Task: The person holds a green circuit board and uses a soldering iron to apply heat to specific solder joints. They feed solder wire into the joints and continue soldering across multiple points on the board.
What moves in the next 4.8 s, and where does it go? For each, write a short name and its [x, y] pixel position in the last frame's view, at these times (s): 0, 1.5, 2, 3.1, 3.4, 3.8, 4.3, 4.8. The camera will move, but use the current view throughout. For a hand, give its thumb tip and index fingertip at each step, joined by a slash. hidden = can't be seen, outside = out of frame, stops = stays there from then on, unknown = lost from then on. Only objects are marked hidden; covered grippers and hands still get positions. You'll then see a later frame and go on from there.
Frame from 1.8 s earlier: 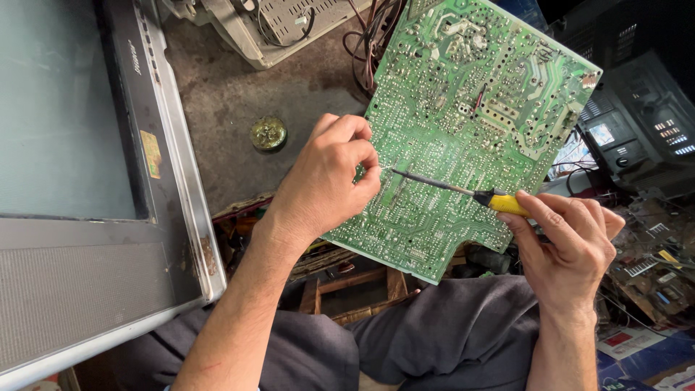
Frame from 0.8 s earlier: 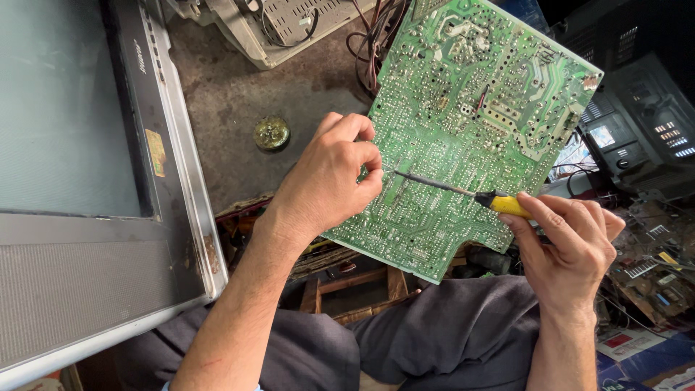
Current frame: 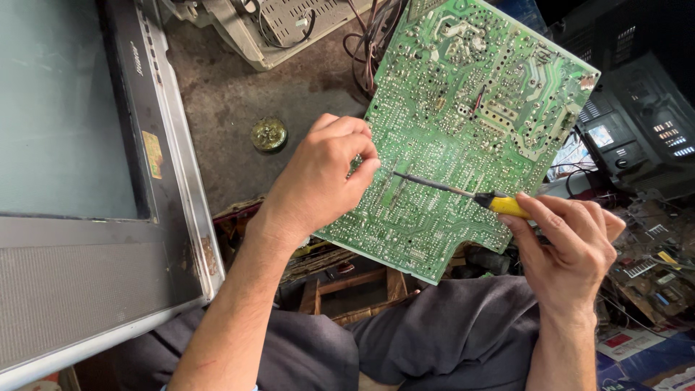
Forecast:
yellow-handled soldering iron: [495, 203] [497, 199] [496, 199] [499, 200] [497, 199] [496, 199] [496, 199] [522, 197]
thin solder wire: [383, 167] [386, 164] [386, 166] [388, 165] [387, 165] [386, 164] [381, 148] [366, 153]
left hand: [375, 160]/[368, 161] [380, 161]/[374, 156] [380, 162]/[374, 158] [381, 160]/[373, 158] [381, 161]/[373, 158] [381, 160]/[372, 158] [378, 149]/[372, 146] [359, 152]/[359, 140]
right hand: [504, 217]/[525, 199] [502, 213]/[522, 197] [500, 213]/[522, 197] [504, 213]/[524, 198] [502, 213]/[524, 198] [500, 213]/[521, 198] [501, 212]/[521, 196] [525, 208]/[548, 196]

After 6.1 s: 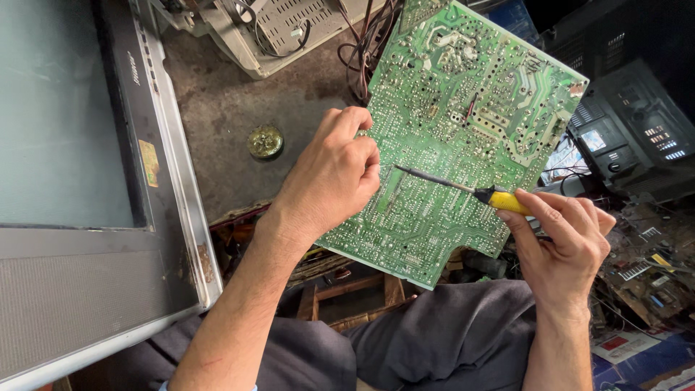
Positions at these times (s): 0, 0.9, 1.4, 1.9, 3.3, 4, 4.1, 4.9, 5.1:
yellow-handled soldering iron: [495, 199] [492, 199] [505, 198] [494, 201] [490, 200] [490, 201] [490, 201] [483, 259] [464, 259]
right hand: [500, 210]/[519, 196] [496, 211]/[514, 196] [507, 210]/[528, 197] [498, 213]/[516, 199] [496, 213]/[513, 199] [493, 214]/[513, 198] [494, 215]/[513, 199] [494, 286]/[517, 266] [475, 284]/[493, 265]

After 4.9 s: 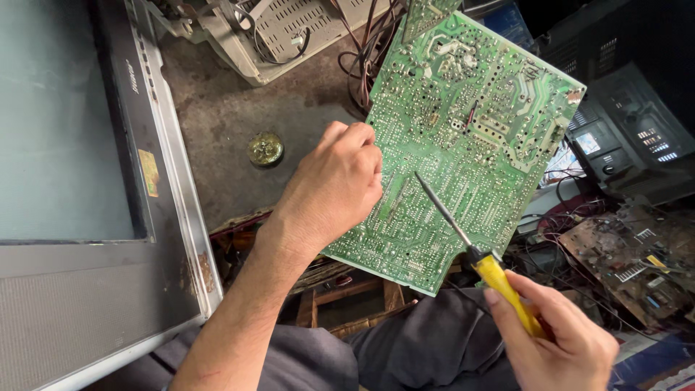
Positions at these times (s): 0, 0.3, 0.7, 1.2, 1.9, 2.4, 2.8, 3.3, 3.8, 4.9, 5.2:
yellow-handled soldering iron: [484, 265] [465, 266] [460, 261] [460, 264] [519, 252] [490, 250] [547, 208] [503, 211] [497, 210] [503, 213] [497, 212]
thin solder wire: [384, 181] [384, 178] [383, 176] [373, 161] [353, 171] [384, 179] stops
left hand: [374, 171]/[369, 172] [374, 167]/[370, 167] [372, 166]/[370, 169] [361, 160]/[366, 156] [346, 174]/[351, 163] [376, 174]/[372, 168] [379, 171]/[372, 167] [372, 173]/[372, 167] stops
right hand: [495, 292]/[518, 272] [477, 291]/[494, 272] [470, 285]/[487, 266] [468, 294]/[487, 273] [529, 277]/[552, 255] [505, 272]/[521, 250] [546, 221]/[575, 211] [513, 224]/[530, 209] [507, 221]/[526, 208] [514, 225]/[534, 212] [507, 223]/[525, 211]

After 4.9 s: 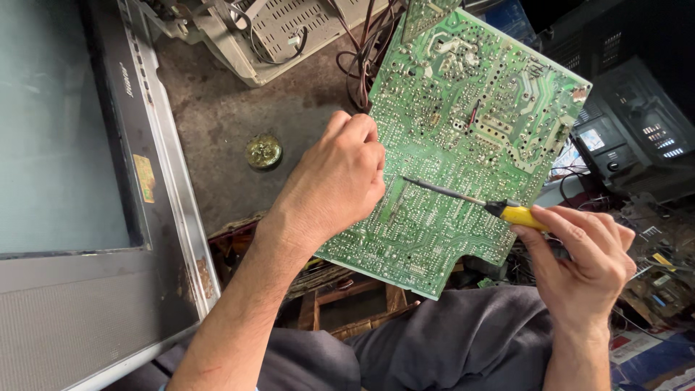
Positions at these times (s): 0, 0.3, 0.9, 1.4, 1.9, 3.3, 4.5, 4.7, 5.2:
yellow-handled soldering iron: [507, 213] [501, 212] [499, 213] [514, 276] [473, 263] [504, 207] [459, 285] [473, 301] [475, 305]
thin solder wire: [387, 175] [387, 177] [388, 177] [385, 176] [390, 175] [390, 176] [405, 321] [411, 342] [409, 357]
left hand: [375, 168]/[375, 166] [374, 169]/[375, 164] [372, 168]/[375, 169] [375, 167]/[371, 173] [378, 167]/[378, 167] [377, 168]/[377, 166] [392, 335]/[386, 329] [403, 358]/[399, 352] [402, 379]/[391, 370]
right hand: [518, 225]/[539, 212] [511, 224]/[530, 211] [509, 227]/[527, 211] [522, 303]/[543, 278] [485, 289]/[499, 265] [511, 220]/[531, 202] [428, 333]/[439, 296] [428, 340]/[445, 310] [429, 345]/[446, 313]

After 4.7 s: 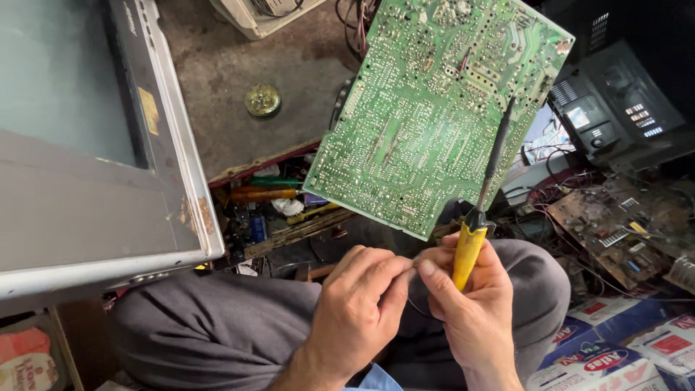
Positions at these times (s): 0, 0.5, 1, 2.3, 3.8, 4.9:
yellow-handled soldering iron: [474, 230] [475, 235] [470, 233] [532, 201] [503, 171] [507, 171]
thin solder wire: [415, 264] [412, 277] [413, 276] [357, 179] [390, 135] [389, 145]
left hand: [408, 272]/[405, 263] [407, 289]/[397, 278] [409, 281]/[401, 276] [351, 180]/[345, 179] [379, 139]/[372, 139] [378, 147]/[371, 147]
right hand: [430, 266]/[447, 241] [430, 272]/[447, 245] [427, 269]/[445, 242] [518, 217]/[547, 195] [504, 181]/[529, 167] [508, 180]/[530, 167]

